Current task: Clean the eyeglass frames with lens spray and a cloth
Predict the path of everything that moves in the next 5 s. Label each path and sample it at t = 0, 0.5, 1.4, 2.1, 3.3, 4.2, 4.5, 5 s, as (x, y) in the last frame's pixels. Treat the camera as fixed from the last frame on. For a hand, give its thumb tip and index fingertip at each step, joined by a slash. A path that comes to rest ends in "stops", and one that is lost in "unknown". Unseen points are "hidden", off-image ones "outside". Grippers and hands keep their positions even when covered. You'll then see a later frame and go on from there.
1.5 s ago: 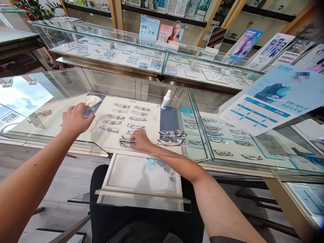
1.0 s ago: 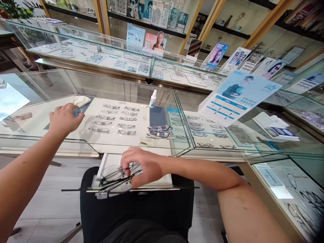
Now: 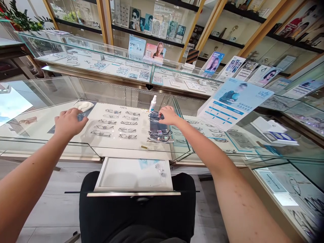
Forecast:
bunch of dark-rimmed eyeglasses: (155, 116) (156, 115) (158, 115) (157, 114) (157, 115) (158, 112) stops
bunch of thin metal eyeglasses: (159, 136) (159, 136) (159, 136) (159, 136) (159, 136) (159, 136) (158, 136) (160, 126)
right hand: (160, 121)/(160, 118) (160, 119)/(161, 117) (163, 107)/(161, 109) (162, 106)/(158, 105) (160, 119)/(162, 120) (163, 115)/(163, 117) (160, 140)/(162, 136) (165, 129)/(166, 130)

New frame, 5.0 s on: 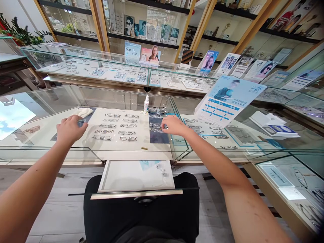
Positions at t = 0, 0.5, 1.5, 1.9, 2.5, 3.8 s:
bunch of wire-frame eyeglasses: (127, 136) (127, 136) (125, 135) (125, 135) (116, 183) (126, 123)
right hand: (163, 129)/(164, 130) (136, 148)/(135, 151) (129, 139)/(129, 139) (130, 137)/(128, 137) (126, 181)/(124, 179) (131, 125)/(130, 126)

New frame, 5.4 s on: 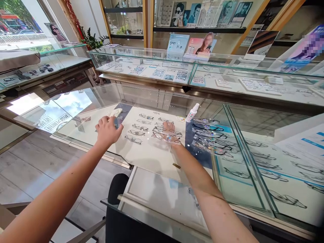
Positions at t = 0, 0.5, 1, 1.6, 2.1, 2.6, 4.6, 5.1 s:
thin dark-framed eyeglasses: hidden hidden hidden (150, 196) (162, 117) (162, 119) (166, 124) (166, 124)

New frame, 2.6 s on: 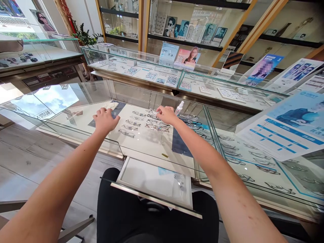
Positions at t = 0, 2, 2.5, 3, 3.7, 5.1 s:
thin dark-framed eyeglasses: hidden hidden hidden hidden (153, 111) (162, 110)
left hand: (118, 115)/(112, 110) (117, 115)/(107, 110) stops

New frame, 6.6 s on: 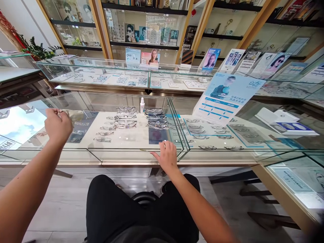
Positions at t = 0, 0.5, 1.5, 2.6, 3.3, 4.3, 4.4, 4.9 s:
white lens spray bottle: (142, 105) (142, 105) (150, 101) (143, 104) (138, 104) (132, 102) (133, 102) (140, 105)
cream cleaning cloth: (66, 119) (76, 123) (97, 131) stops
light metal eyeglasses with tag: hidden hidden hidden (154, 98) (149, 98) (150, 89) (150, 89) (149, 98)
right hand: (151, 151)/(158, 145) (151, 150)/(158, 144) (151, 152)/(156, 144) (159, 125)/(158, 128) (152, 101)/(153, 106) (156, 111)/(153, 101) (155, 112)/(152, 103) (143, 111)/(144, 103)

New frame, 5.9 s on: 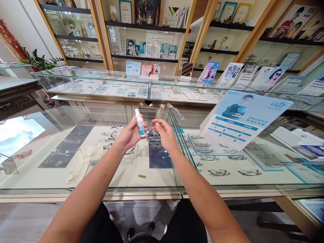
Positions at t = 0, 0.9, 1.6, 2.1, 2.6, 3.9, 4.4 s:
white lens spray bottle: (140, 124) (139, 128) (145, 131) (112, 127) (88, 124) (88, 127) (88, 127)
light metal eyeglasses with tag: (159, 116) (145, 122) (159, 116) (159, 118) (158, 119) stops
left hand: (139, 115)/(142, 117) (139, 120)/(141, 131) (148, 127)/(144, 137) unknown
right hand: (155, 122)/(152, 122) (146, 130)/(144, 136) (158, 121)/(153, 125) (159, 121)/(154, 124) (157, 122)/(153, 125) (155, 123)/(151, 126) (155, 123)/(151, 126)

